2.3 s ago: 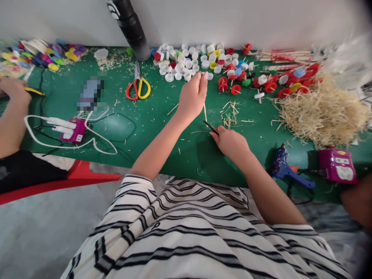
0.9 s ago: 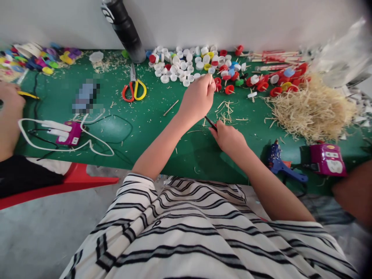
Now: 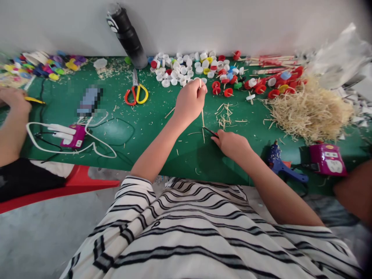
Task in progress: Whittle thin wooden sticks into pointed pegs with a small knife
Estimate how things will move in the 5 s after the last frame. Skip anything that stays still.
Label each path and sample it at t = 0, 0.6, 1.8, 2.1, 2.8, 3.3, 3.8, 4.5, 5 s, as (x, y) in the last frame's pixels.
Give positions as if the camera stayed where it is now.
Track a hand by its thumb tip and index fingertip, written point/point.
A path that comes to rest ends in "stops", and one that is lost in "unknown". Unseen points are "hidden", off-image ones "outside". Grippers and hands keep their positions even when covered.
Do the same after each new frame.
thin wooden stick: (202, 112) (206, 112) (209, 110) (208, 112) (205, 113) (206, 118) (207, 116) (206, 116) (209, 120)
red utility knife: (216, 136) (214, 125) (216, 125) (215, 131) (215, 135) (215, 125) (216, 129) (215, 136) (219, 140)
left hand: (208, 83)/(206, 95) (216, 81)/(213, 93) (224, 80)/(218, 90) (225, 79)/(217, 91) (213, 82)/(212, 92) (220, 80)/(216, 94) (221, 80)/(217, 95) (215, 81)/(212, 95) (216, 86)/(214, 98)
right hand: (213, 137)/(219, 138) (210, 127)/(216, 129) (212, 127)/(218, 128) (212, 131)/(218, 132) (213, 138)/(219, 138) (212, 126)/(219, 127) (212, 131)/(218, 132) (213, 137)/(218, 138) (218, 142)/(223, 143)

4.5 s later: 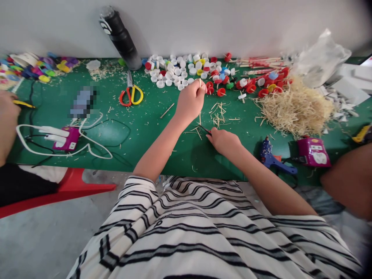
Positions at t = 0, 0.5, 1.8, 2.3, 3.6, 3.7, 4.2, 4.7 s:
left hand: (207, 81)/(206, 95) (209, 85)/(208, 97) (209, 89)/(205, 100) (205, 89)/(202, 100) (210, 89)/(202, 100) stops

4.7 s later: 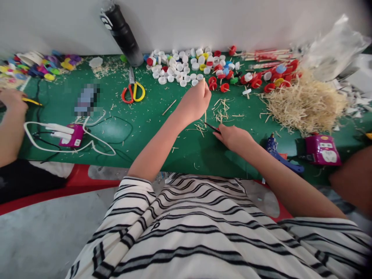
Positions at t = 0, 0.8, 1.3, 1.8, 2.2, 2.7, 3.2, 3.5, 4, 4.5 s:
thin wooden stick: (206, 115) (204, 115) (206, 120) (206, 116) (205, 115) (207, 120) (206, 121) (208, 123) (206, 122) (206, 120)
red utility knife: (218, 132) (218, 135) (218, 126) (216, 133) (219, 134) (233, 133) (241, 138) stops
left hand: (215, 85)/(206, 97) (212, 84)/(207, 97) (216, 88)/(211, 97) (211, 88)/(207, 97) (212, 87)/(206, 97) (221, 86)/(216, 94) (219, 90)/(211, 100) (222, 93)/(214, 101) (218, 93)/(212, 100) (214, 91)/(207, 102)
right hand: (214, 133)/(221, 133) (216, 137)/(222, 137) (214, 127)/(221, 126) (213, 134)/(219, 134) (215, 135)/(221, 135) (232, 137)/(236, 127) (217, 187)/(211, 181) (209, 181)/(208, 179) (212, 181)/(211, 181) (211, 185)/(206, 180)

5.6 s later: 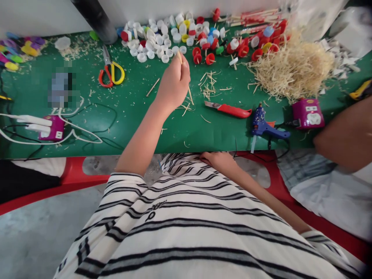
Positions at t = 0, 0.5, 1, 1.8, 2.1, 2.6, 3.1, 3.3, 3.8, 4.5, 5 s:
thin wooden stick: (189, 89) (187, 89) (173, 78) (188, 86) (192, 95) (192, 101) stops
red utility knife: (229, 110) (229, 110) (223, 112) (230, 103) (209, 104) (206, 98) (204, 93) (206, 88) (203, 100) stops
left hand: (188, 59)/(186, 72) (183, 59)/(186, 73) (166, 59)/(170, 74) (187, 91)/(188, 96) (192, 105)/(190, 110) (193, 109)/(191, 114) stops
right hand: (204, 159)/(202, 159) (218, 131)/(214, 129) (226, 117)/(228, 105) (224, 108)/(232, 98) (208, 106)/(206, 100) (206, 102)/(205, 96) (205, 95)/(204, 90) (205, 89)/(206, 85) (203, 103)/(202, 99) stops

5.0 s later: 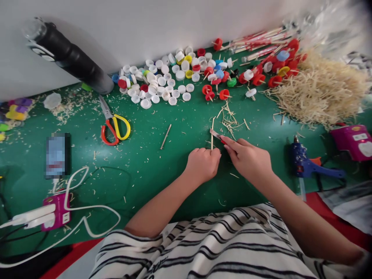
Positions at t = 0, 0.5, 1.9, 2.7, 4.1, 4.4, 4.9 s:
red utility knife: (225, 142) (222, 136) (223, 136) (222, 136) (219, 129) (226, 114) (226, 146)
right hand: (228, 145)/(223, 135) (225, 141)/(221, 132) (224, 141)/(221, 132) (224, 140)/(221, 131) (221, 131)/(217, 122) (226, 116)/(223, 109) (229, 148)/(223, 138)

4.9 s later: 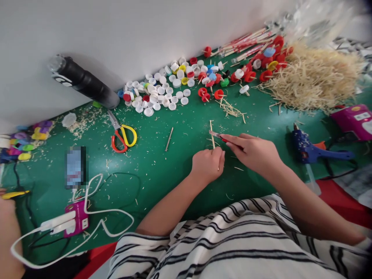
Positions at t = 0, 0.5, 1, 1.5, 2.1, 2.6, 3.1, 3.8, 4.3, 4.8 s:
red utility knife: (227, 141) (225, 145) (220, 138) (226, 143) (228, 141) (221, 137) (219, 136) (220, 133) (226, 137) (222, 129)
right hand: (229, 143)/(223, 134) (229, 148)/(222, 140) (223, 140)/(219, 133) (229, 145)/(223, 137) (232, 146)/(226, 137) (224, 140)/(220, 132) (224, 139)/(219, 131) (224, 136)/(220, 129) (228, 139)/(224, 131) (224, 132)/(219, 124)

